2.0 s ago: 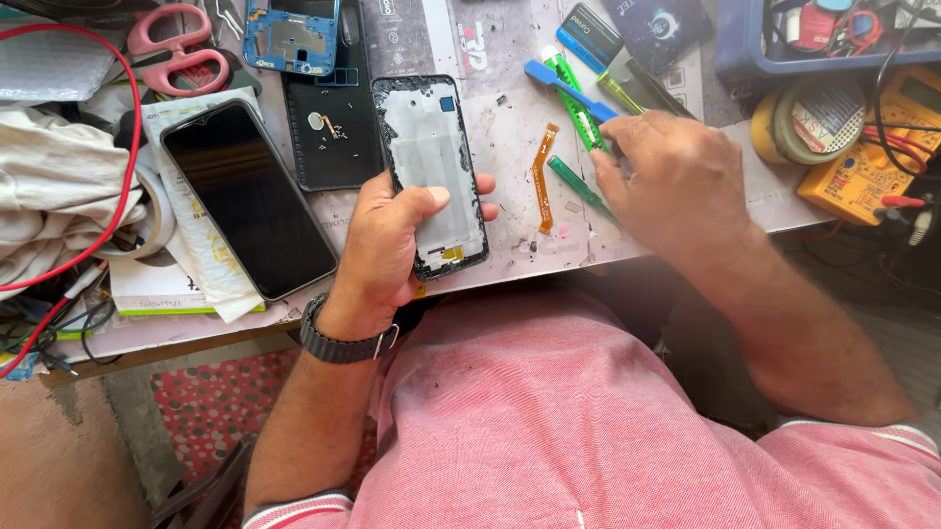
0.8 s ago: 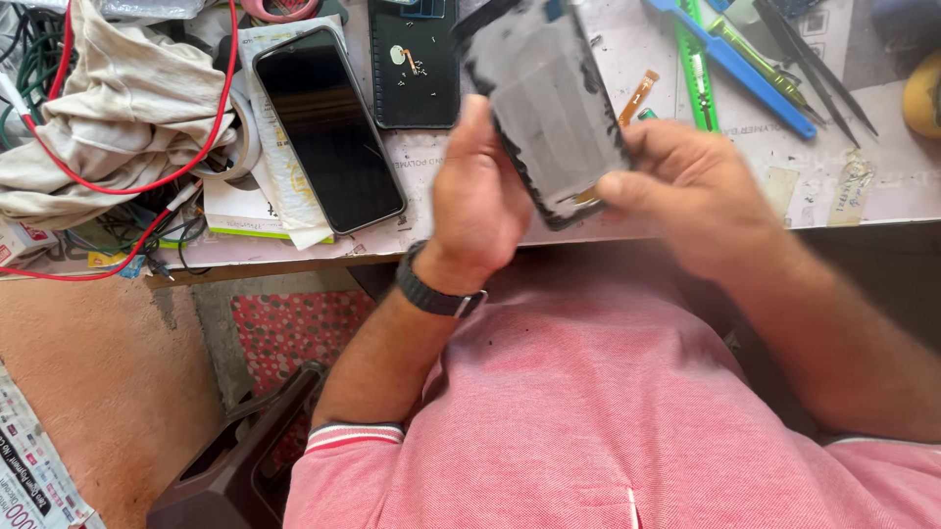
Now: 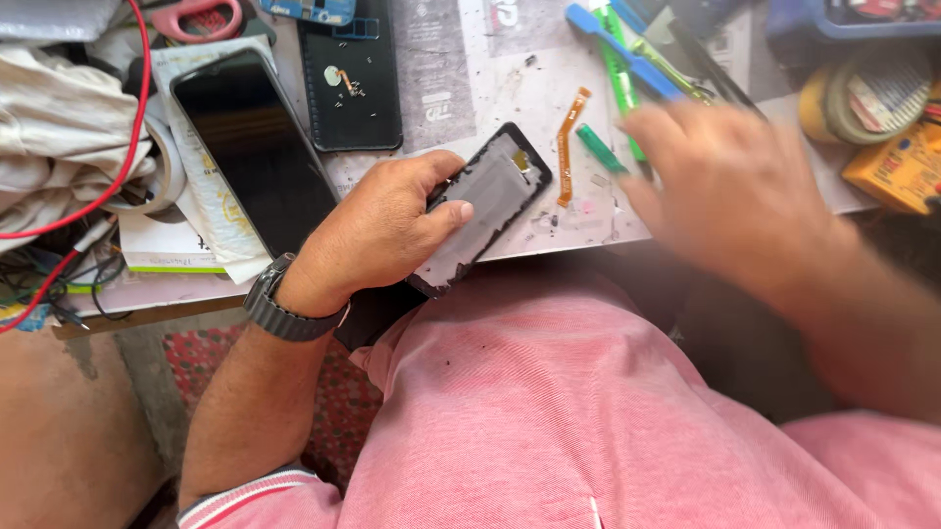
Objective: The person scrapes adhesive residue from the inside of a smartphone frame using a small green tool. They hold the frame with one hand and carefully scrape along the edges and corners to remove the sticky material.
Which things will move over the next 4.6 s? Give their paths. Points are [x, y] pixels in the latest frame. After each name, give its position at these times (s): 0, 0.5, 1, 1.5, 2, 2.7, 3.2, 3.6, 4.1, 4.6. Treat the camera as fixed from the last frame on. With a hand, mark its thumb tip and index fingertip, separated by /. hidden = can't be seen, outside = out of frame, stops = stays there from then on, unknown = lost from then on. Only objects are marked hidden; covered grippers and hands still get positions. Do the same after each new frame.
smartphone frame with adhesive residue: [482, 206] [481, 157] [481, 160] [485, 147] [485, 158] [485, 164] stops
small green screwdriver: [603, 153] [674, 143] [644, 119] [618, 91] [622, 125] [622, 125] [626, 135] [621, 141] [620, 125] [615, 113]
left hand: [471, 208]/[470, 181] [471, 195]/[461, 106] [460, 215]/[491, 125] [449, 188]/[488, 101] [442, 193]/[493, 108] [444, 218]/[499, 116] [443, 217]/[497, 116] [446, 213]/[498, 113] [444, 210]/[499, 114] [446, 217]/[497, 121]
right hand: [622, 176]/[631, 124] [626, 179]/[630, 155] [595, 132]/[604, 121] [559, 117]/[574, 86] [566, 140]/[572, 111] [560, 134]/[582, 107] [561, 149]/[584, 119] [560, 152]/[580, 124] [559, 140]/[577, 116] [562, 138]/[580, 110]

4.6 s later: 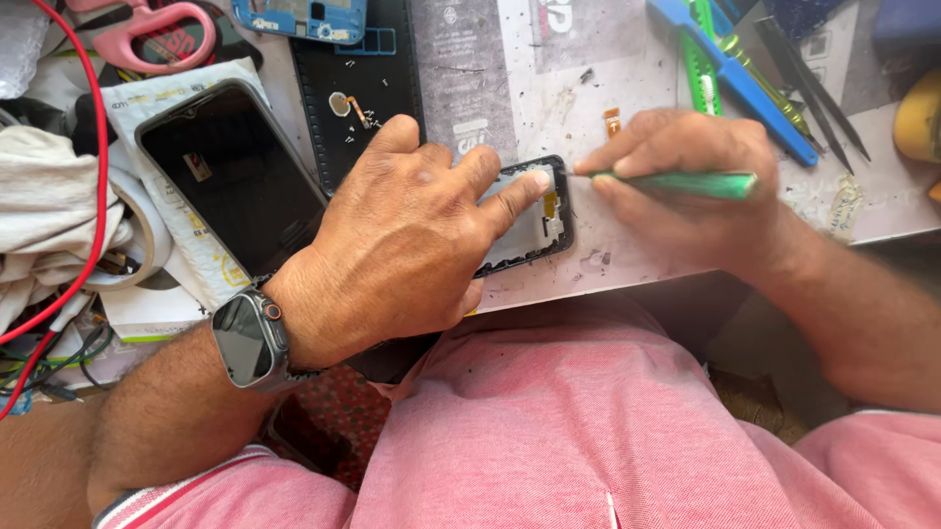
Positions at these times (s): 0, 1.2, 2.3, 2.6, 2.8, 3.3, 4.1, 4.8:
small green screwdriver: [679, 182] [683, 199] [685, 222] [685, 233] [678, 209] [678, 195] [576, 221] [553, 242]
right hand: [611, 199]/[639, 180] [606, 195]/[636, 175] [606, 221]/[635, 198] [604, 229]/[634, 209] [604, 210]/[634, 196] [612, 204]/[643, 190] [591, 220]/[569, 194] [590, 214]/[572, 191]

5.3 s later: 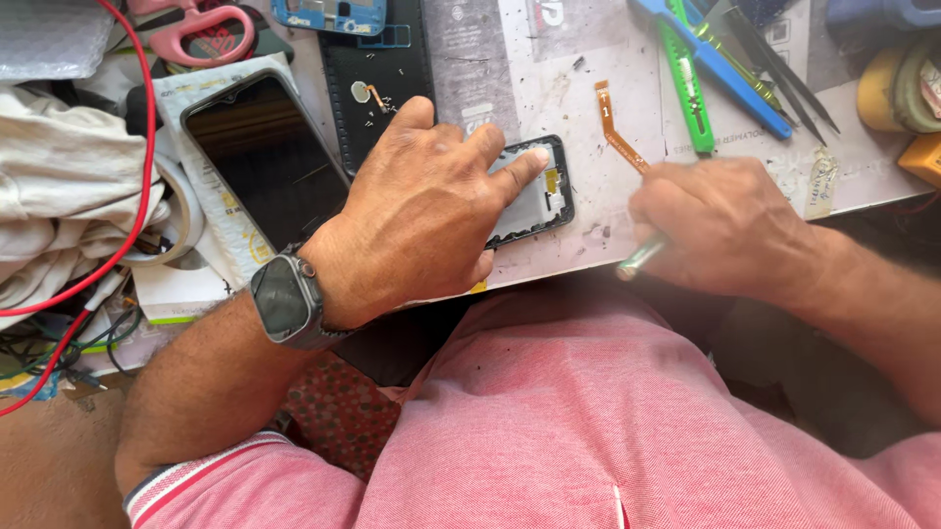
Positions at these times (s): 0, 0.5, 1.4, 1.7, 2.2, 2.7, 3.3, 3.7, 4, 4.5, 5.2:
small green screwdriver: [644, 256] [731, 206] [663, 172] [671, 163] [664, 169] [654, 142] [644, 152] [648, 139] [639, 137] [647, 123] [621, 116]
left hand: [480, 250]/[537, 153] [482, 234]/[534, 142] [485, 244]/[532, 142] [487, 245]/[533, 141] [488, 247]/[537, 143] [486, 248]/[538, 146] [482, 247]/[534, 148] [481, 241]/[534, 148] [476, 229]/[534, 144] [480, 236]/[533, 145] [482, 235]/[534, 142]
right hand: [634, 231]/[653, 211] [675, 215]/[676, 199] [595, 186]/[607, 169] [601, 175]/[610, 159] [593, 167]/[607, 155] [588, 151]/[603, 137] [586, 152]/[597, 137] [582, 148]/[589, 130] [578, 148]/[585, 128] [578, 131]/[587, 113] [564, 139]/[577, 122]

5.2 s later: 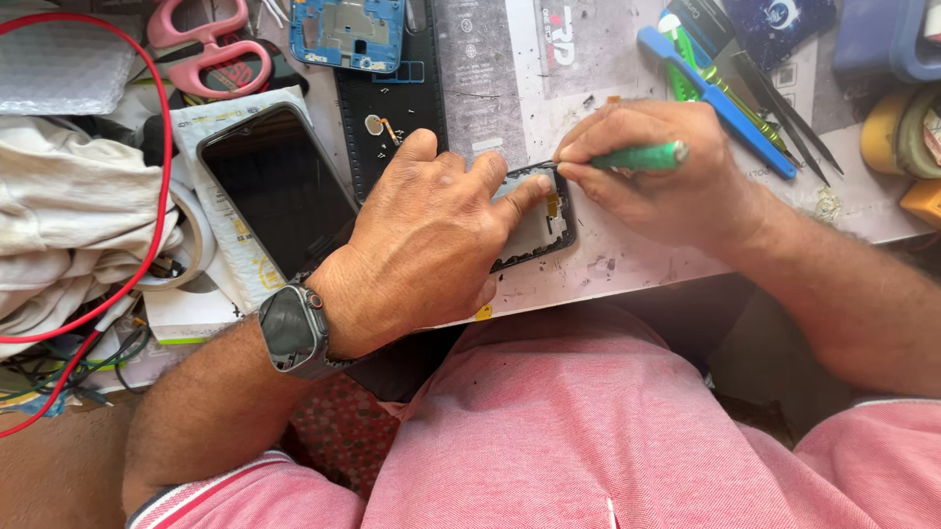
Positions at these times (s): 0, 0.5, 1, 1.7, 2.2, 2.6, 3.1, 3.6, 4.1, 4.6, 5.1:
smartphone frame with adhesive residue: [529, 229] [530, 230] [529, 228] [532, 229] [534, 230] [535, 235] [547, 245] [550, 240] [556, 247] stops
small green screwdriver: [628, 157] [630, 162] [647, 149] [566, 171] [559, 175] [583, 158] [599, 163] [639, 155] [617, 160] [601, 169] [576, 199]
left hand: [490, 266]/[542, 179] [489, 270]/[541, 181] [489, 269]/[539, 180] [485, 270]/[531, 187] [483, 269]/[510, 204] [488, 252]/[542, 187] [501, 282]/[557, 195] [508, 281]/[563, 187] [520, 291]/[572, 190] [525, 293]/[573, 202] [520, 288]/[558, 202]
right hand: [571, 177]/[585, 162] [572, 169]/[586, 157] [585, 170]/[591, 157] [576, 176]/[569, 163] [575, 173]/[571, 157] [572, 171]/[577, 156] [583, 182]/[596, 168] [607, 171]/[618, 163] [592, 164]/[604, 165] [593, 186]/[595, 169] [588, 206]/[608, 182]

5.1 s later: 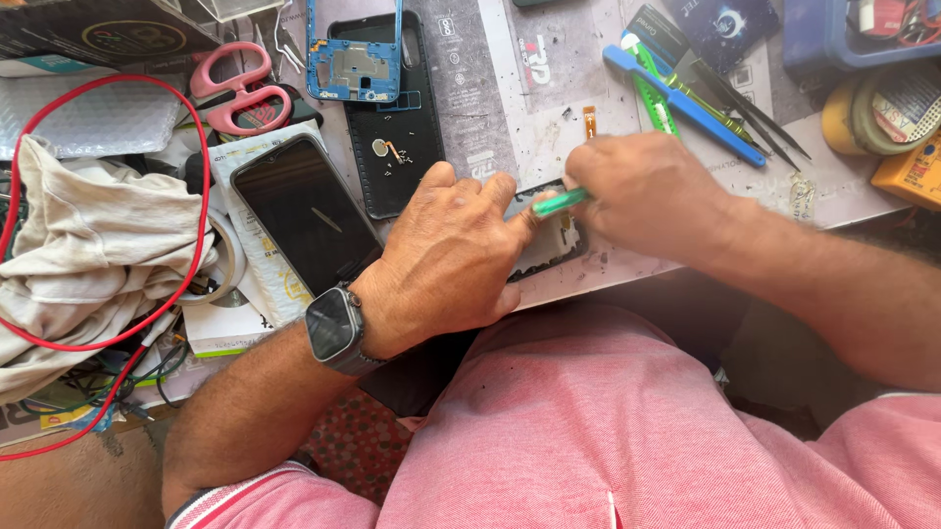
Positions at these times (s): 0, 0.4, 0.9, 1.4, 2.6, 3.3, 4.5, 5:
smartphone frame with adhesive residue: [543, 242] [545, 240] [541, 233] [542, 235] [539, 240] [531, 226] [527, 224] [520, 229]
small green screwdriver: [562, 201] [551, 206] [665, 195] [552, 187] [573, 194] [665, 174] [647, 180] [653, 214]
left hand: [514, 284]/[542, 202] [510, 288]/[502, 245] [508, 281]/[544, 188] [506, 283]/[514, 224] [510, 287]/[531, 203] [504, 273]/[531, 184] [495, 275]/[529, 185] [480, 266]/[530, 189]
right hand: [573, 207]/[588, 183] [568, 206]/[584, 185] [638, 177]/[667, 193] [568, 189]/[573, 174] [579, 203]/[601, 184] [624, 209]/[615, 192] [600, 200]/[602, 183] [597, 228]/[607, 200]

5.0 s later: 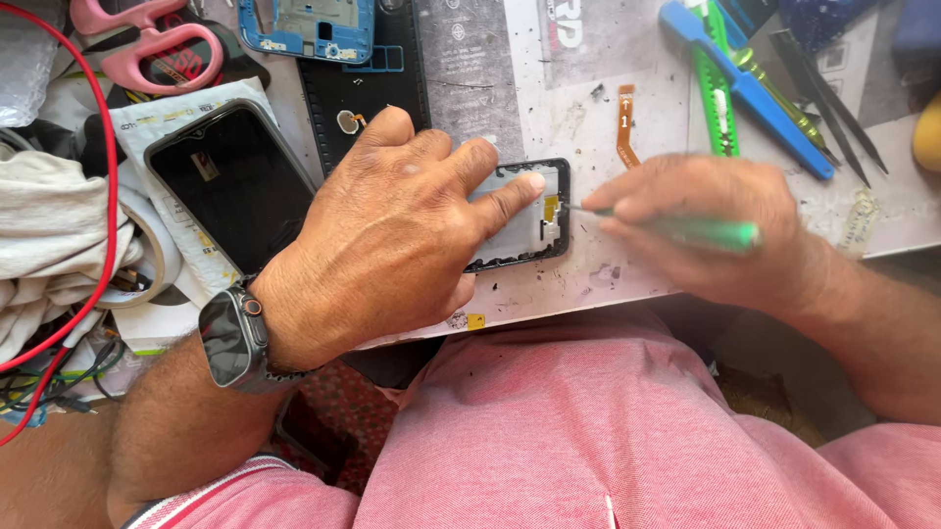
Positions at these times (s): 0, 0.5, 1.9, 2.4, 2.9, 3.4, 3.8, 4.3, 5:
small green screwdriver: [682, 228] [682, 245] [681, 195] [675, 213] [680, 204] [668, 238] [656, 239] [644, 236] [657, 195]
left hand: [462, 267]/[531, 180] [456, 252]/[529, 181] [458, 249]/[526, 185] [454, 245]/[526, 184] [455, 248]/[528, 185] [455, 257]/[526, 188] [464, 255]/[529, 186] [464, 248]/[520, 181] [457, 250]/[523, 186]
right hand: [609, 232]/[626, 204] [603, 255]/[617, 233] [602, 219]/[620, 185] [599, 237]/[616, 206] [600, 214]/[620, 189] [583, 224]/[601, 205] [575, 225]/[598, 208] [578, 249]/[602, 229] [580, 213]/[604, 191]

